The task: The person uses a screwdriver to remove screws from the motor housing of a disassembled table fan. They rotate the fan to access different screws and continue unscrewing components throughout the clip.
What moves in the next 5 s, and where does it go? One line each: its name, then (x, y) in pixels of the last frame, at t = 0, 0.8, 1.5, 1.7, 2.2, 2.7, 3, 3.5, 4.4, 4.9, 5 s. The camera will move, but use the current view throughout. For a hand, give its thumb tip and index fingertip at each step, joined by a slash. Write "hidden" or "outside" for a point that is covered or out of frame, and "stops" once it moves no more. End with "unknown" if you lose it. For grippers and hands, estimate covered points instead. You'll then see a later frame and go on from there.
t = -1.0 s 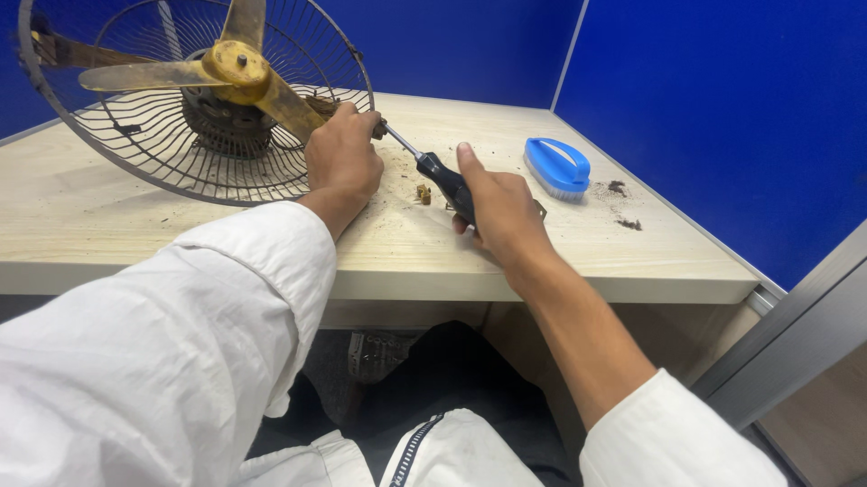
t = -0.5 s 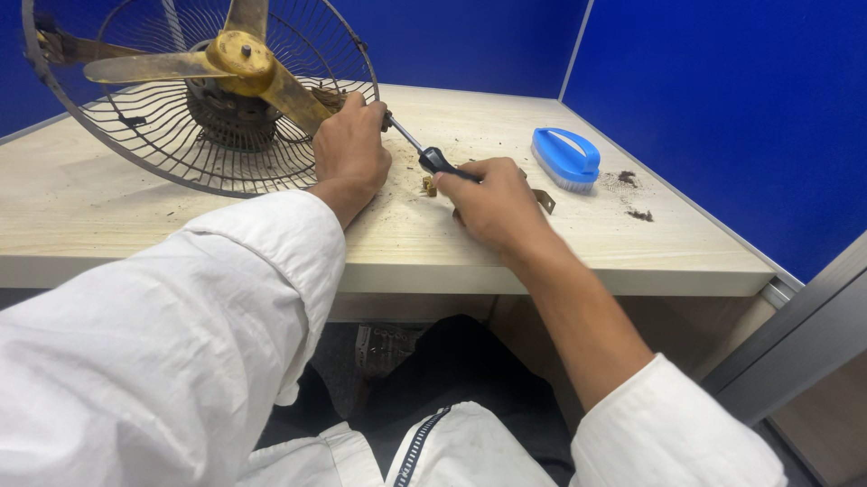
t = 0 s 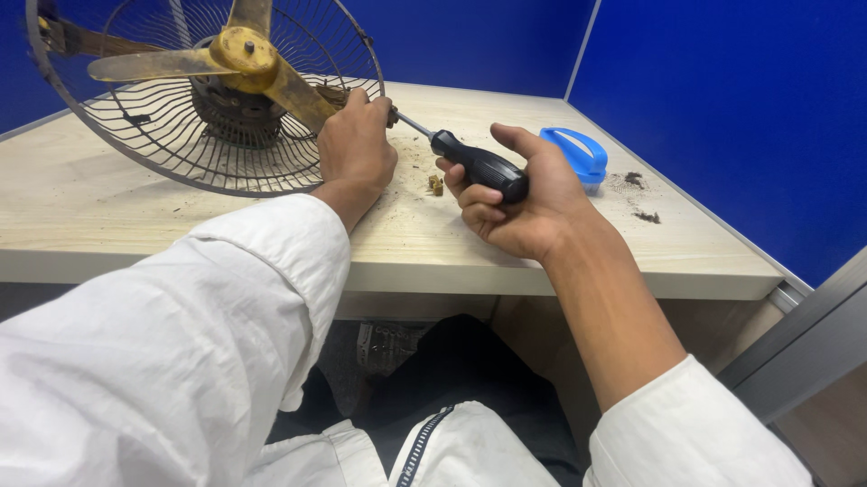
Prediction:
right hand: (487, 133)/(459, 168) (462, 145)/(429, 167) (516, 139)/(454, 169) (503, 140)/(440, 159) (471, 144)/(485, 165) (496, 127)/(509, 131) (472, 147)/(500, 132) (481, 145)/(498, 144) (476, 152)/(508, 142) (488, 151)/(512, 154) (488, 156)/(505, 162)

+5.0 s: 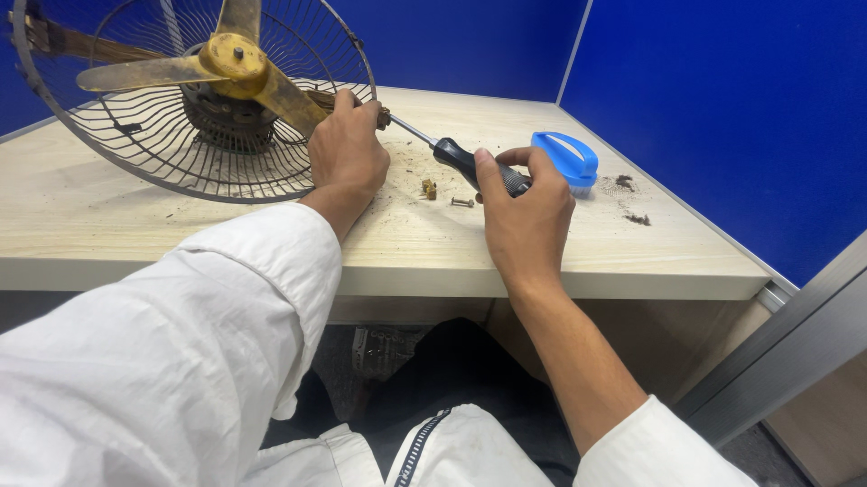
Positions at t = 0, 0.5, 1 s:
right hand: (479, 159)/(496, 164) (484, 174)/(506, 158) (475, 160)/(495, 144)

